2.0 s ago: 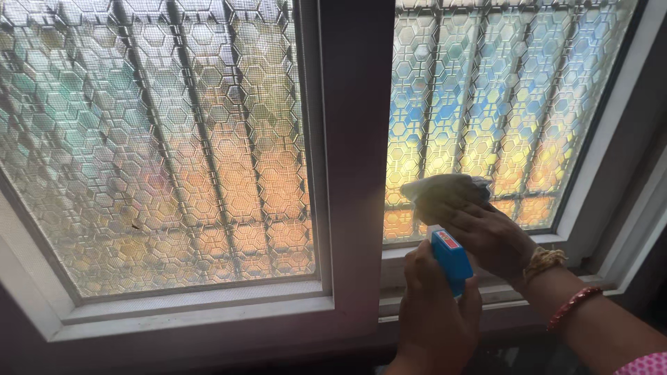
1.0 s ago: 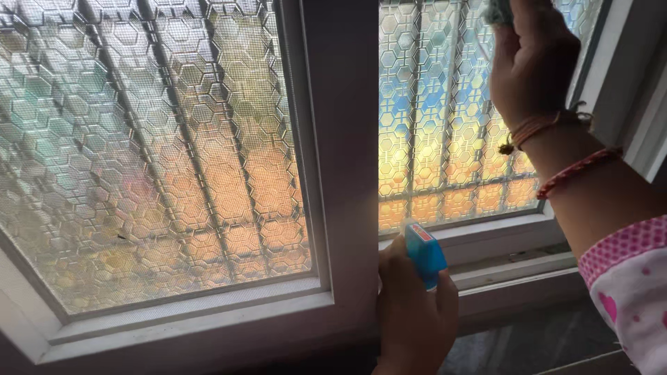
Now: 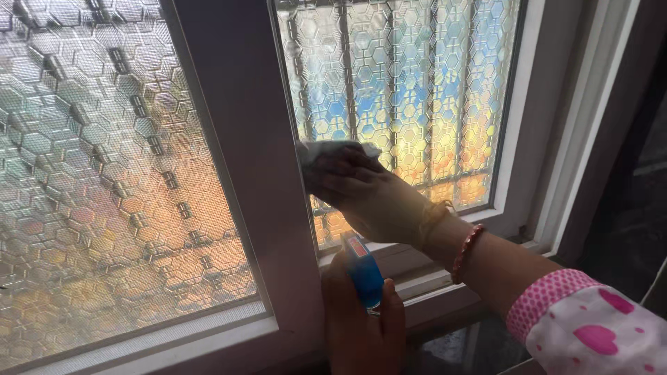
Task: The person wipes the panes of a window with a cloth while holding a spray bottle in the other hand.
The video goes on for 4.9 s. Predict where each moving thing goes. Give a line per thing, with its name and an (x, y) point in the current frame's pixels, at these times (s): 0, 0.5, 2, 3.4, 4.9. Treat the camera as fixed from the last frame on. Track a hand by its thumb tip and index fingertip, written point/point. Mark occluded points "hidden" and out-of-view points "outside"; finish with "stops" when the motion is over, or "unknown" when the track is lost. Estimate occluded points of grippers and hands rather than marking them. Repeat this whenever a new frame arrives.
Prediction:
grey wiping cloth: (333, 161) (318, 40) (483, 193) outside (500, 36)
blue spray bottle: (364, 275) (361, 283) (371, 273) (376, 271) (381, 279)
left hand: (387, 287)/(344, 251) (384, 290)/(340, 254) (390, 283)/(348, 246) (393, 283)/(356, 249) (399, 290)/(358, 251)
right hand: (333, 200)/(306, 188) (342, 72)/(305, 50) (466, 220)/(461, 203) (512, 49)/(512, 16) (458, 62)/(481, 5)

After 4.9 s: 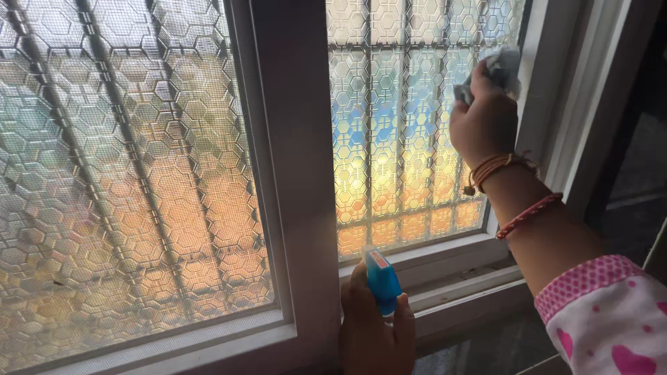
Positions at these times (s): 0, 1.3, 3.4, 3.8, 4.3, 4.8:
grey wiping cloth: (494, 73) (342, 278) hidden (312, 147) outside (143, 359)
blue spray bottle: (382, 283) outside outside outside outside outside
sliding mesh window screen: (130, 172) (92, 178) (409, 136) stops
left hand: (399, 294)/(362, 257) outside outside outside outside outside
right hand: (457, 92)/(478, 46) (307, 280)/(339, 256) unknown

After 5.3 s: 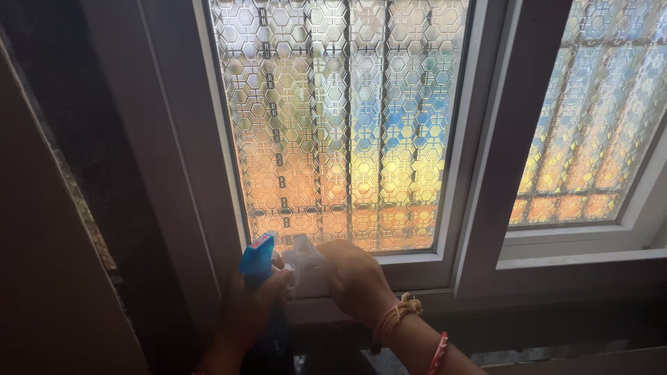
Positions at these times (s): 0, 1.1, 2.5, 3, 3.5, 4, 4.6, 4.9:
grey wiping cloth: (303, 258) (273, 225) (266, 224) (248, 162) (235, 58) (266, 154) (412, 56) (332, 92)
blue spray bottle: (260, 267) (258, 269) (249, 268) stops
left hand: (285, 275)/(284, 271) (284, 273)/(283, 277) (265, 263)/(247, 261) stops
right hand: (328, 256)/(318, 245) (279, 239)/(264, 233) (288, 245)/(266, 220) (264, 182)/(235, 155) (269, 91)/(227, 70) (262, 168)/(235, 166) (362, 127)/(397, 55) (289, 164)/(318, 97)

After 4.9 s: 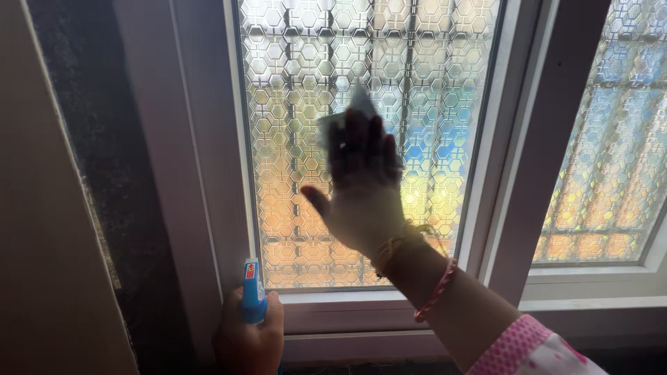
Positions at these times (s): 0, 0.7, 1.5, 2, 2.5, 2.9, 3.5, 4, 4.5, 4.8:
grey wiping cloth: (352, 123) (367, 205) (461, 70) (421, 271) (291, 284) (424, 282) (287, 287) (419, 285) (315, 286) (284, 285)
blue spray bottle: (253, 298) (250, 298) (251, 300) (251, 296) (248, 300) (246, 299) (229, 303) stops
left hand: (274, 296)/(255, 291) (272, 294)/(255, 292) (273, 298)/(257, 294) (273, 295)/(254, 290) (273, 295)/(253, 292) (267, 296)/(249, 294) (252, 300)/(234, 292) stops
right hand: (305, 192)/(338, 128) (329, 260)/(343, 207) (445, 118)/(446, 83) (401, 301)/(407, 269) (278, 321)/(275, 296) (418, 308)/(413, 285) (272, 314)/(272, 294) (416, 308)/(406, 287) (315, 317)/(306, 293) (283, 293)/(273, 287)

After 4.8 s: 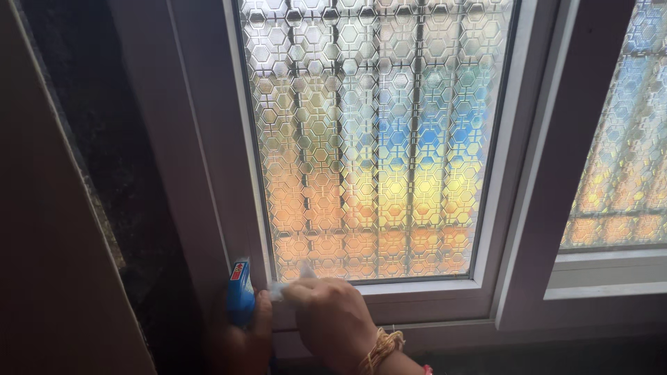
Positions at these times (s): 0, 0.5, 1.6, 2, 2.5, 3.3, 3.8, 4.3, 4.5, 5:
grey wiping cloth: (296, 283) (273, 176) (397, 106) (388, 261) (483, 131) (468, 154) (330, 283) (283, 285) (301, 277) (306, 286)
blue spray bottle: (241, 297) (240, 297) (239, 296) (239, 295) (237, 298) (238, 297) (239, 303) (260, 307) (275, 304) (322, 321)
left hand: (263, 295)/(249, 289) (263, 295)/(249, 292) (264, 294)/(247, 288) (262, 293)/(249, 290) (262, 295)/(248, 292) (259, 295)/(244, 293) (264, 300)/(248, 291) (283, 315)/(275, 298) (282, 315)/(282, 297) (305, 313)/(295, 288)
right hand: (295, 291)/(285, 286) (283, 219)/(257, 190) (423, 150)/(371, 140) (390, 319)/(371, 270) (413, 185)/(467, 122) (436, 192)/(457, 147) (328, 307)/(324, 283) (275, 352)/(273, 308) (281, 336)/(286, 312) (324, 332)/(325, 327)

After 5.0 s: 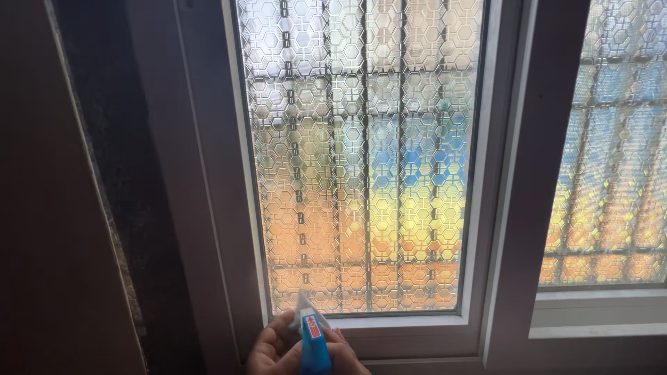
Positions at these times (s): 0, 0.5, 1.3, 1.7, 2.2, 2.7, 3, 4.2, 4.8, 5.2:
grey wiping cloth: (302, 312) (343, 344) (310, 287) (334, 298) (321, 293) (313, 211) (371, 253) (450, 258) (466, 201) (459, 235)
blue spray bottle: (315, 346) (383, 343) (361, 345) (351, 356) (390, 349) (449, 322) (451, 321) (457, 323) (485, 329) (496, 335)
left hand: (301, 338)/(293, 315) (331, 370)/(329, 343) (299, 304)/(301, 288) (320, 307)/(336, 298) (311, 280)/(309, 277) (322, 235)/(309, 207) (353, 273)/(374, 244) (449, 268)/(478, 262) (454, 219)/(479, 214) (439, 236)/(471, 237)
right hand: (316, 356)/(318, 351) (378, 340)/(372, 338) (348, 373)/(340, 334) outside/(331, 338) (379, 371)/(373, 334) (431, 335)/(426, 307) (431, 341)/(427, 311) (436, 342)/(432, 312) (461, 343)/(462, 317) (466, 344)/(472, 315)

